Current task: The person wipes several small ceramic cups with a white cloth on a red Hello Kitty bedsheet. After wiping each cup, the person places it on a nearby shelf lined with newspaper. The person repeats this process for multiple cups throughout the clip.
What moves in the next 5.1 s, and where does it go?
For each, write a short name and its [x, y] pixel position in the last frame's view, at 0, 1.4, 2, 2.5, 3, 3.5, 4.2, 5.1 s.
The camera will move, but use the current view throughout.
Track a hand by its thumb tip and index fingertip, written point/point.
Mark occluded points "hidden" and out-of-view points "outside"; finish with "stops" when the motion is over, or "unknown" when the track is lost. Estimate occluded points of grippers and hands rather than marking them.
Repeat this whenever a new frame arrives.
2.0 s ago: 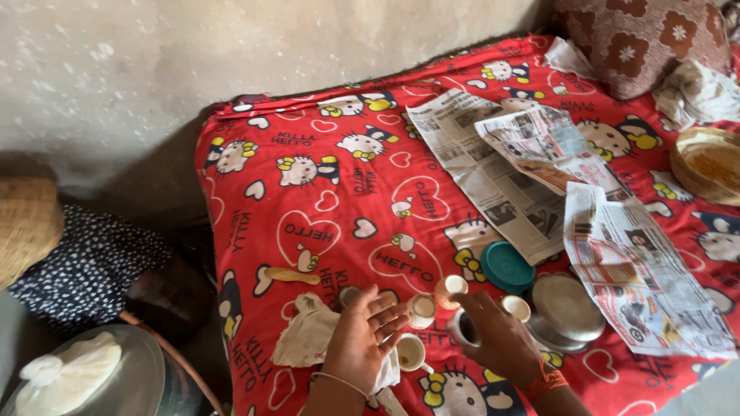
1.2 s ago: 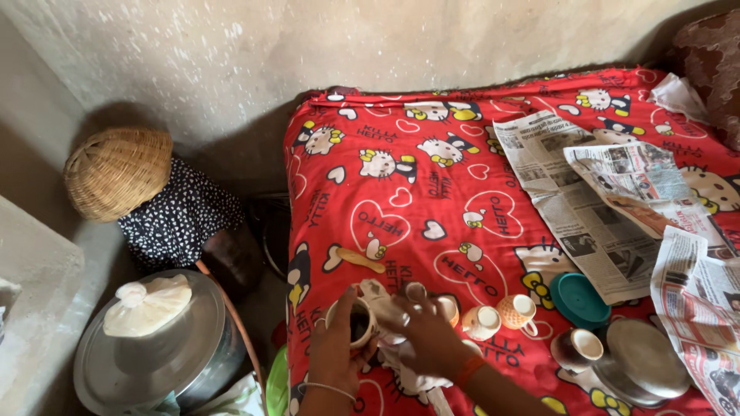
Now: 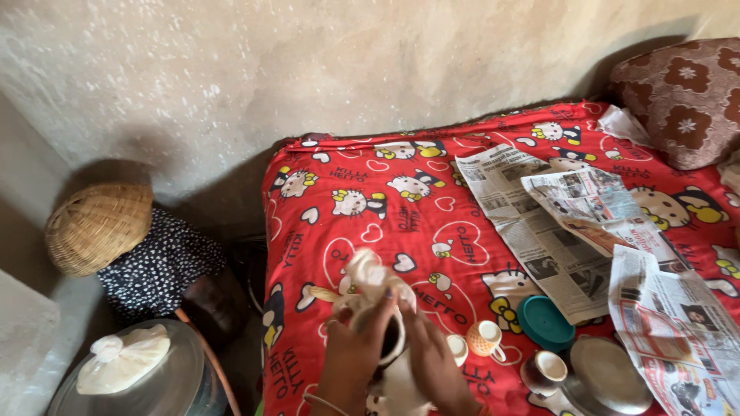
dark brown ceramic cup with cream interior: [383, 335] [388, 277] [403, 273] [389, 266] [401, 261] [402, 276] [401, 288] [404, 253]
white wiping cloth: [382, 291] [432, 268] [436, 256] [430, 255] [454, 248] [434, 272] [434, 306] [428, 326]
left hand: [391, 300]/[389, 290] [432, 263]/[371, 260] [447, 279]/[371, 223] [430, 248]/[337, 230] [444, 250]/[346, 229] [444, 277]/[356, 203] [442, 309]/[419, 257] [444, 255]/[410, 229]
right hand: [412, 326]/[408, 298] [382, 324]/[417, 281] [394, 324]/[413, 275] [388, 319]/[403, 264] [385, 321]/[431, 260] [401, 328]/[404, 273] [400, 341]/[396, 288] [411, 322]/[407, 301]

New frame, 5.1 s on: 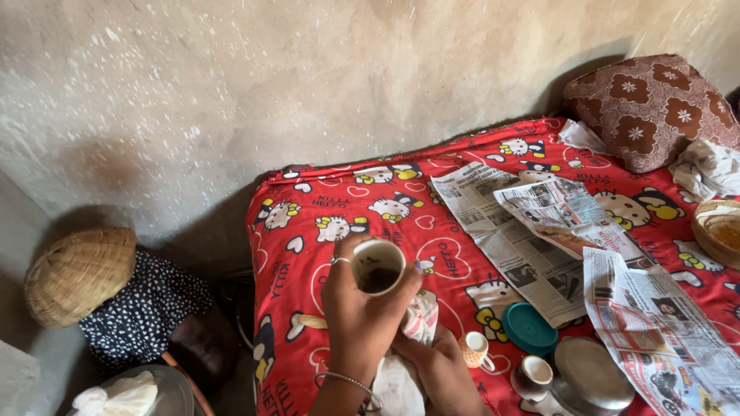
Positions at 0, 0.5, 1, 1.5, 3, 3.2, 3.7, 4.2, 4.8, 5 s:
dark brown ceramic cup with cream interior: [378, 269] [372, 255] [361, 260] [354, 255] [355, 269] [353, 266] [351, 265] [356, 262] [353, 259] [350, 260]
white wiping cloth: [412, 337] [416, 330] [407, 336] [400, 337] [398, 334] [404, 335] [399, 335] [418, 314] [405, 327] [408, 321]
left hand: [415, 268]/[382, 246] [406, 249]/[374, 234] [390, 255]/[357, 239] [386, 249]/[358, 234] [385, 262]/[356, 249] [383, 260]/[356, 248] [381, 259]/[354, 246] [387, 255]/[360, 241] [382, 249]/[358, 239] [380, 246]/[357, 241]
right hand: [395, 335]/[390, 316] [408, 322]/[398, 303] [401, 320]/[390, 305] [388, 324]/[377, 311] [381, 321]/[373, 310] [392, 317]/[383, 314] [383, 328]/[377, 317] [413, 295]/[406, 287] [389, 327]/[384, 309] [394, 317]/[394, 302]

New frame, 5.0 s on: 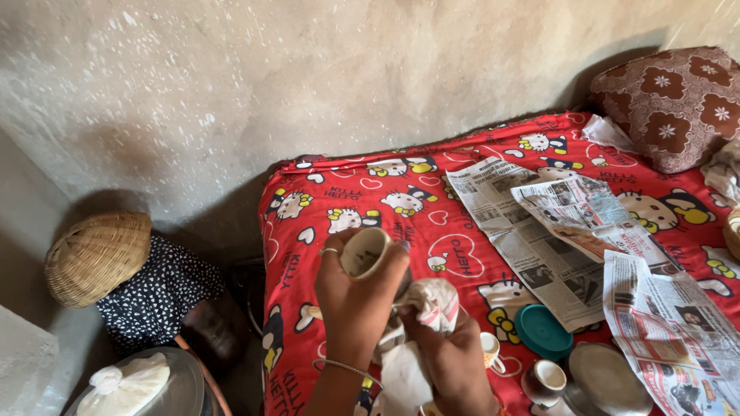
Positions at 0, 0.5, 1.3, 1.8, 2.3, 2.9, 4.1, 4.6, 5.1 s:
dark brown ceramic cup with cream interior: [367, 255] [382, 264] [385, 245] [376, 249] [367, 276] outside hidden hidden outside
white wiping cloth: [422, 320] [424, 320] [439, 307] [423, 318] [418, 337] [381, 386] hidden hidden hidden
left hand: [398, 243]/[374, 236] [415, 259]/[388, 246] [420, 241]/[384, 223] [413, 247]/[386, 227] [410, 265]/[376, 240] [259, 368]/[209, 353] unknown
right hand: [408, 315]/[408, 299] [407, 318]/[401, 310] [426, 308]/[421, 293] [406, 323]/[399, 308] [395, 334]/[389, 329] [347, 388]/[338, 346] unknown

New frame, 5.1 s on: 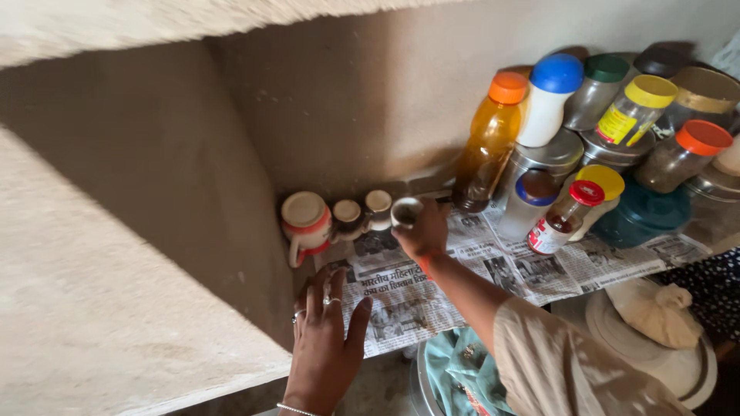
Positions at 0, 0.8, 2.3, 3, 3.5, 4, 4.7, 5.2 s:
dark brown ceramic cup with cream interior: [407, 215] [399, 197] hidden hidden hidden hidden hidden hidden
left hand: [368, 304]/[341, 271] [382, 288]/[371, 246] unknown
right hand: [396, 228]/[418, 203] [428, 264]/[440, 211] unknown

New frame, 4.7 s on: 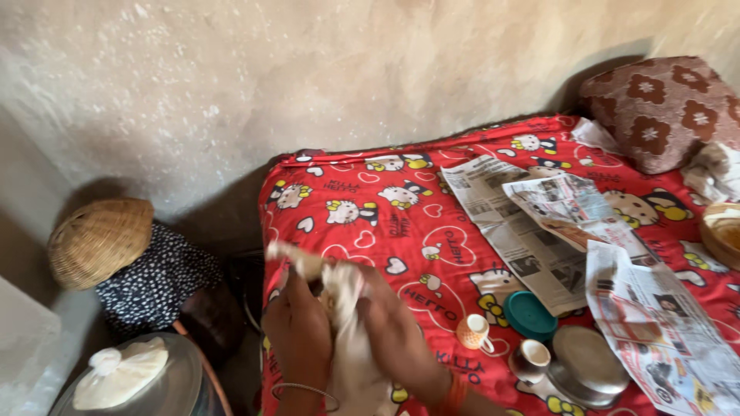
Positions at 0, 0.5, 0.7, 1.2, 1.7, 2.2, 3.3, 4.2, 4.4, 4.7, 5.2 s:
white wiping cloth: [347, 324] [371, 287] [397, 330] [399, 214] [404, 335] [425, 261] [367, 300] [373, 282] [383, 278] [398, 299] [420, 305]
cream cup with orange flower pattern: [308, 273] [354, 274] [381, 275] [382, 254] [398, 248] [353, 264] [352, 229] [377, 243] [385, 243] [392, 231] [403, 243]
left hand: [296, 278]/[322, 299] [335, 236]/[339, 249] [339, 233]/[355, 232] [425, 247]/[387, 235] [438, 250]/[391, 212] [380, 275]/[337, 246] [354, 195]/[356, 220] [372, 197]/[375, 210] [376, 192]/[379, 219] [386, 194]/[382, 201] [393, 215]/[396, 213]
right hand: [358, 294]/[341, 262] [384, 302]/[380, 263] [406, 276]/[366, 266] [426, 248]/[412, 227] [413, 252]/[384, 247] [453, 230]/[447, 217] [377, 282]/[359, 262] [394, 287]/[369, 265] [388, 278]/[384, 266] [399, 276]/[385, 260] [421, 284]/[405, 267]

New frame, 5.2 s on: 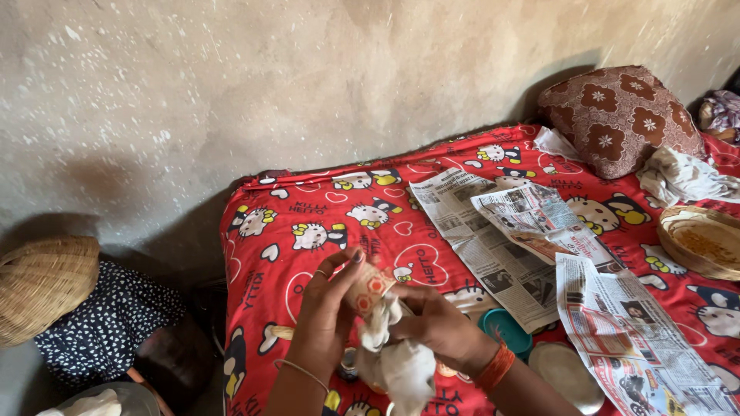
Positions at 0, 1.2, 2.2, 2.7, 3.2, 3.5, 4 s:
white wiping cloth: [393, 349] [355, 366] [350, 293] [324, 310] [342, 319] [323, 323] [338, 319]
cream cup with orange flower pattern: [368, 289] [360, 321] [340, 297] [325, 301] [313, 304] [295, 300] [309, 311]
left hand: [354, 260]/[359, 253] [348, 284]/[356, 310] [327, 300]/[349, 288] [286, 283]/[330, 282] [284, 292]/[341, 294] [267, 274]/[324, 275] [284, 290]/[333, 295]
right hand: [391, 330]/[372, 313] [369, 368]/[357, 367] [365, 335]/[361, 288] [360, 374]/[338, 341] [369, 366]/[355, 340] [354, 370]/[333, 345] [366, 366]/[343, 332]

